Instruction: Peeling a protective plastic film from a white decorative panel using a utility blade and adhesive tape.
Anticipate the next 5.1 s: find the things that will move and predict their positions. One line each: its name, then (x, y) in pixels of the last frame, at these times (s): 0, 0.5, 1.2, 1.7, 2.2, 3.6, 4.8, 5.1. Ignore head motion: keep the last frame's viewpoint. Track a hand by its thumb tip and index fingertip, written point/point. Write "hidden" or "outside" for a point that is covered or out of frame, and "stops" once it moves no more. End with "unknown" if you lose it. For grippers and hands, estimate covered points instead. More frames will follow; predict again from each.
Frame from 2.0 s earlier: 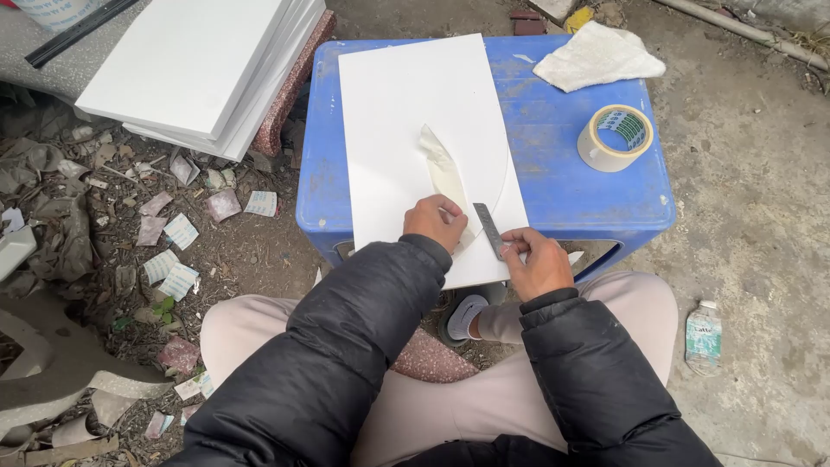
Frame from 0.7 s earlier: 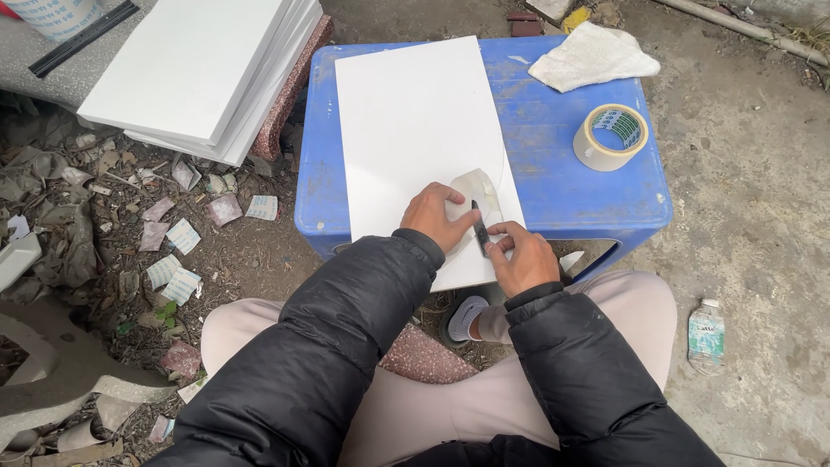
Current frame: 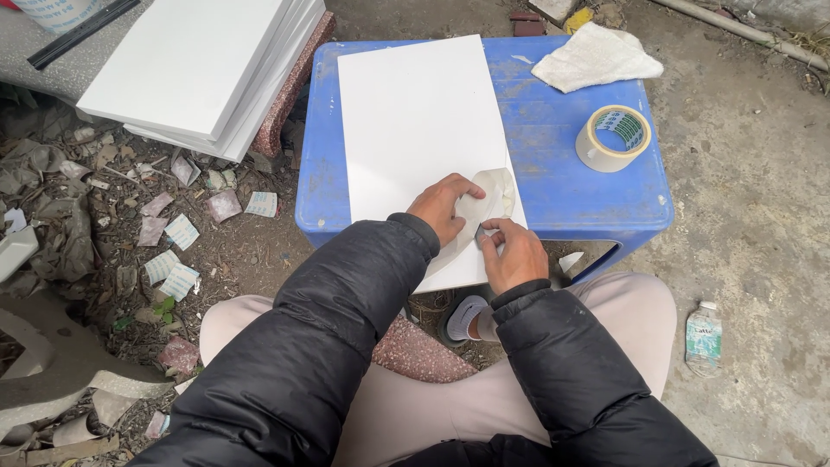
white decorative panel: (427, 160) (427, 160) (427, 160) (427, 160) (429, 163) (444, 138) stops
dark utility blade: (481, 236) (478, 243) (481, 235) (472, 245) (469, 266) (518, 226) (493, 208) (493, 205)
strip of cream masking tape: (482, 200) (480, 204) (474, 200) (471, 203) (464, 206) (467, 192) (480, 169) (475, 171)
left hand: (457, 220)/(477, 197) (455, 219)/(474, 195) (452, 218)/(469, 192) (451, 217)/(468, 191) (447, 214)/(461, 187) (482, 199)/(450, 174) (489, 208)/(486, 214) (484, 202)/(487, 205)
right hand: (486, 238)/(486, 227) (485, 250)/(486, 240) (492, 246)/(492, 237) (479, 252)/(482, 243) (476, 294)/(481, 282) (526, 248)/(528, 231) (504, 228)/(507, 218) (505, 225)/(507, 215)

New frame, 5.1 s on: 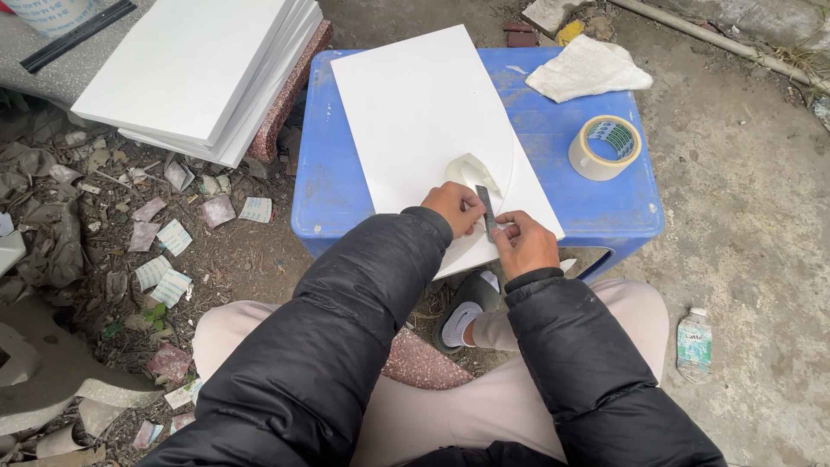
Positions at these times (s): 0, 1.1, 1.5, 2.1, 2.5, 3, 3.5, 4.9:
dark utility blade: (488, 211) (487, 223) (493, 229) (484, 220) (489, 231) (481, 221) (488, 226) (489, 230)
strip of cream masking tape: (469, 178) (472, 178) (467, 184) (469, 184) (462, 187) (462, 185) (457, 191) (466, 198)
left hand: (478, 209)/(481, 211) (470, 211)/(477, 208) (467, 210)/(473, 207) (467, 208)/(473, 206) (461, 209)/(467, 204) (462, 210)/(469, 205) (458, 208)/(465, 203) (460, 195)/(471, 194)
right hand: (499, 231)/(501, 221) (495, 238)/(498, 229) (506, 251)/(508, 242) (494, 238)/(496, 231) (504, 253)/(505, 245) (492, 238)/(493, 232) (503, 244)/(503, 238) (505, 249)/(506, 244)

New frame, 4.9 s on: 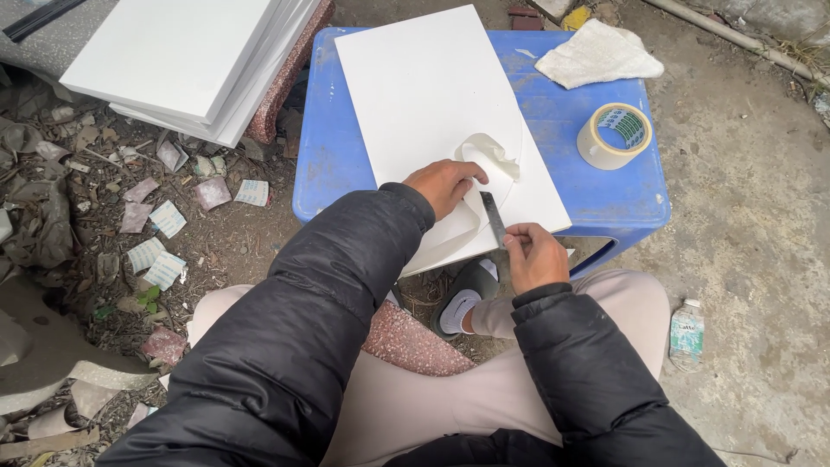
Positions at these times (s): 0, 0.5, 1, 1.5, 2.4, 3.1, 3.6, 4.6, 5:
dark utility blade: (494, 218) (477, 213) (477, 227) (475, 217) (480, 229) (469, 225) (462, 244) (458, 255) (461, 237)
strip of cream masking tape: (472, 184) (452, 184) (453, 192) (449, 189) (422, 185) (405, 181) (388, 177) (413, 221) (417, 226)
left hand: (467, 181)/(478, 181) (452, 198)/(461, 192) (450, 198)/(459, 191) (447, 198)/(456, 191) (438, 199)/(424, 180) (450, 226)/(455, 220) (435, 224)/(433, 218) (420, 228)/(413, 220) (420, 228)/(414, 221)
right hand: (510, 237)/(511, 232) (491, 231)/(492, 222) (489, 248)/(490, 239) (487, 240)/(489, 230) (492, 251)/(493, 239) (478, 245)/(480, 234) (468, 268)/(472, 256) (464, 281)/(468, 264) (468, 261)/(472, 243)

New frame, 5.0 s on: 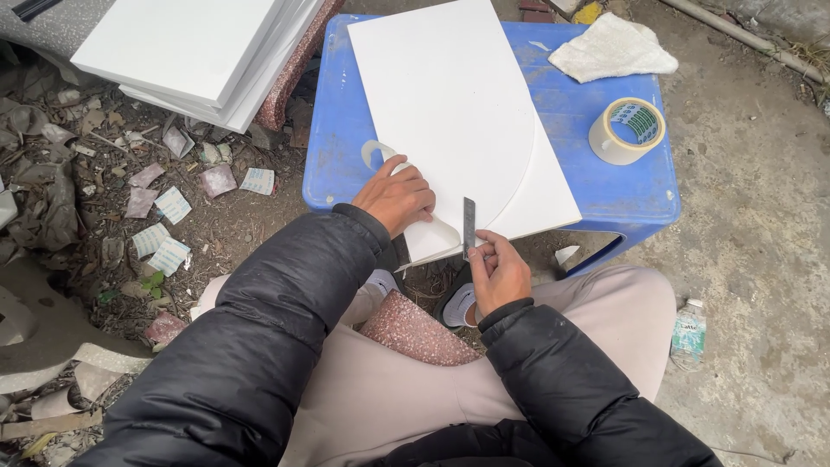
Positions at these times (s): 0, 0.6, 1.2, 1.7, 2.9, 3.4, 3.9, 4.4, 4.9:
dark utility blade: (469, 227) (464, 244) (459, 233) (457, 234) (443, 245) (447, 239) (445, 247) (426, 267) (410, 274)
strip of cream masking tape: (425, 215) (418, 215) (416, 211) (405, 206) (390, 200) (381, 200) (363, 199) (350, 191) (330, 190)
left hand: (429, 218)/(423, 210) (416, 214)/(410, 205) (418, 209)/(413, 200) (404, 207)/(398, 196) (387, 198)/(381, 193) (378, 200)/(370, 193) (363, 201)/(354, 193) (351, 192)/(341, 187) (330, 189)/(317, 183)
right hand: (476, 251)/(481, 234) (471, 268)/(477, 249) (466, 256)/(471, 238) (463, 257)/(471, 238) (447, 273)/(456, 250) (454, 265)/(460, 244) (448, 272)/(457, 250) (431, 295)/(438, 268) (418, 302)/(421, 275)

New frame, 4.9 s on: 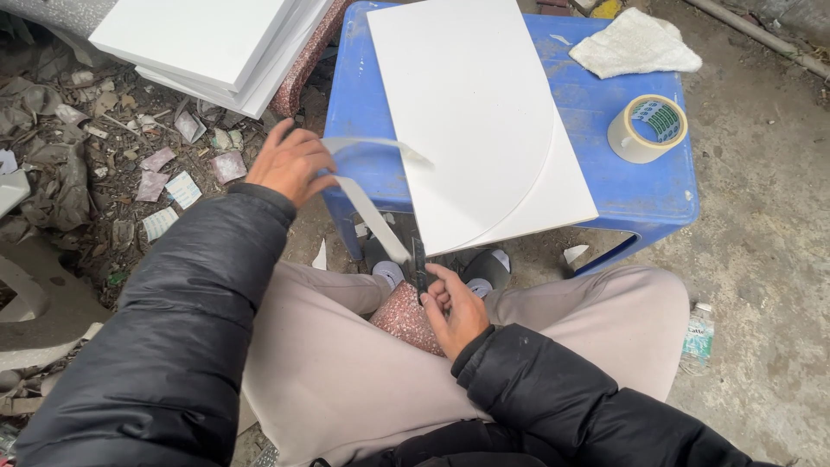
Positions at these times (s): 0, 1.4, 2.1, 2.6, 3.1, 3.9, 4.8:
dark utility blade: (419, 266) (473, 237) (625, 195) (641, 203) stops
strip of cream masking tape: (341, 179) (127, 294) hidden hidden hidden hidden (233, 395)
left hand: (341, 178)/(329, 172) (164, 270)/(144, 279) (335, 252)/(331, 232) (427, 261)/(418, 255) (423, 252)/(422, 254) (420, 227)/(416, 232) (455, 271)/(415, 240)
right hand: (426, 295)/(429, 268) (474, 265)/(486, 241) (617, 213)/(642, 198) (625, 221)/(647, 207) (626, 223)/(648, 208) (624, 224)/(647, 210) (619, 222)/(641, 208)

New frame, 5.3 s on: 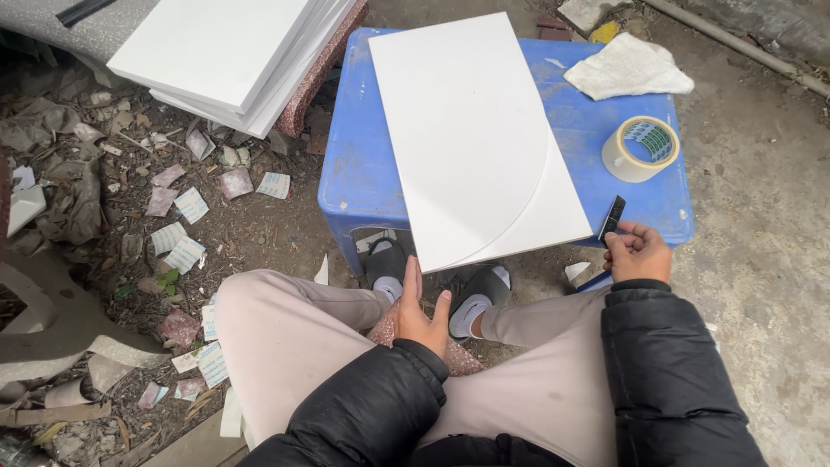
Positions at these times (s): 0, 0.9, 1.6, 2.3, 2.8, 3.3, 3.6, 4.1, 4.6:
white decorative panel: (469, 137) (472, 134) (452, 117) (452, 103) (451, 101) (456, 111) (468, 124) stops
dark utility blade: (611, 219) (611, 196) (611, 196) hidden hidden hidden hidden hidden hidden
left hand: (445, 292)/(411, 256) (423, 269)/(377, 251) (315, 192)/(300, 185) (306, 145)/(301, 132) (292, 140)/(301, 126) (304, 172)/(309, 141) (331, 200)/(330, 176) (327, 208)/(331, 172) (330, 209)/(331, 175)
right hand: (612, 235)/(623, 225) (579, 213)/(570, 236) (578, 188)/(569, 224) (594, 151)/(582, 196) (591, 149)/(586, 195) (594, 166)/(586, 212) (609, 187)/(599, 228) (606, 195)/(599, 235) (605, 198)/(597, 238)

